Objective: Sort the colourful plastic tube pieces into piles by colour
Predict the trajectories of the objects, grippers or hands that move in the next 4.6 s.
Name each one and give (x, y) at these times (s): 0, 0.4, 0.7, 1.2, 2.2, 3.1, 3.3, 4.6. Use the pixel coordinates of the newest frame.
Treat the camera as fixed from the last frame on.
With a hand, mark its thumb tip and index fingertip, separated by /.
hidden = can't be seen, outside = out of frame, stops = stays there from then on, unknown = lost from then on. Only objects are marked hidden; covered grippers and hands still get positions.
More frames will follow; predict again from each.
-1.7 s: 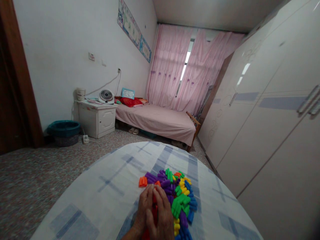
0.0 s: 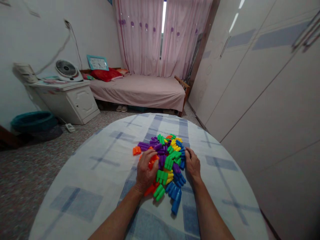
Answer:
pile of colourful plastic tube pieces: (162, 164) (165, 165) (164, 164) (164, 167) (162, 169) (163, 169) (162, 169) (161, 171)
left hand: (156, 160)/(158, 155) (141, 153)/(145, 150) (142, 152)/(144, 147) (157, 159)/(159, 153) (151, 154)/(155, 149) (147, 152)/(150, 150) stops
right hand: (187, 151)/(185, 148) (190, 149)/(184, 148) (189, 150)/(183, 148) (184, 151)/(183, 147) (159, 158)/(156, 150) (176, 151)/(174, 147) (170, 152)/(168, 147) (177, 151)/(173, 151)

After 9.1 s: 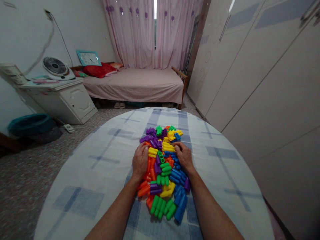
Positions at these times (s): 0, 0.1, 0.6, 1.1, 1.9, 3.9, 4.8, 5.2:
left hand: (146, 148)/(149, 146) (146, 148)/(150, 146) (146, 148)/(150, 146) (145, 148)/(148, 144) (140, 148)/(141, 142) (142, 145)/(145, 142) stops
right hand: (177, 146)/(173, 145) (177, 146)/(173, 145) (174, 146)/(171, 145) (158, 152)/(155, 146) (164, 128)/(164, 130) unknown

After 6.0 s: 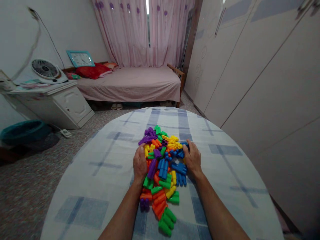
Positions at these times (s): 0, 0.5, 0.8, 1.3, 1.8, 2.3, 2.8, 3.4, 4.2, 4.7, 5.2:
pile of colourful plastic tube pieces: (162, 167) (161, 168) (161, 168) (163, 166) (162, 169) (161, 168) (161, 169) (160, 166) (159, 162) (159, 158) (159, 159)
left hand: (141, 148)/(146, 144) (142, 150)/(146, 148) (137, 142)/(138, 140) (163, 131)/(157, 125) (163, 141)/(166, 135) (148, 136)/(149, 136) (160, 138)/(157, 142) (173, 220)/(175, 183) (168, 187)/(171, 170) (162, 182)/(166, 162) (121, 159)/(121, 151)

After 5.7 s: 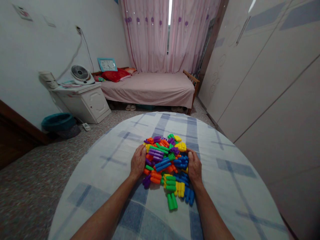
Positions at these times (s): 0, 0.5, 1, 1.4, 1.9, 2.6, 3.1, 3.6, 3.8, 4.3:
blue plastic tube piece: hidden hidden hidden hidden hidden (193, 156) (193, 156) (218, 158) (218, 160) (209, 160)
left hand: (144, 148)/(146, 145) (175, 207)/(180, 189) (186, 194)/(191, 191) (181, 187)/(188, 178) (147, 159)/(144, 151) (137, 151)/(140, 146) (137, 149)/(140, 144) (137, 149)/(141, 146) stops
right hand: (191, 152)/(186, 150) (196, 152)/(190, 149) (199, 151)/(192, 149) (197, 152)/(192, 149) (195, 151)/(191, 147) (202, 153)/(197, 149) (192, 155)/(193, 151) (217, 158)/(217, 152) (216, 161)/(214, 154) (206, 160)/(204, 156)

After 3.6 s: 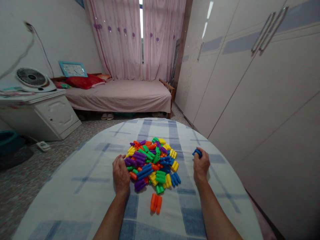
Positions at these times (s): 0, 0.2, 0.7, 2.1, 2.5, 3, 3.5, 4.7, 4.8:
blue plastic tube piece: (198, 153) (198, 155) (191, 157) (195, 161) stops
blue plastic tube piece: hidden hidden hidden (164, 161) (164, 161) (165, 162) (165, 162) (192, 152) (198, 153)
right hand: (197, 153)/(196, 148) (197, 156)/(195, 151) (189, 157)/(187, 154) (168, 173)/(166, 164) (168, 171)/(166, 164) (170, 169)/(169, 159) (169, 169)/(168, 158) (198, 156)/(200, 151) (203, 156)/(204, 151)

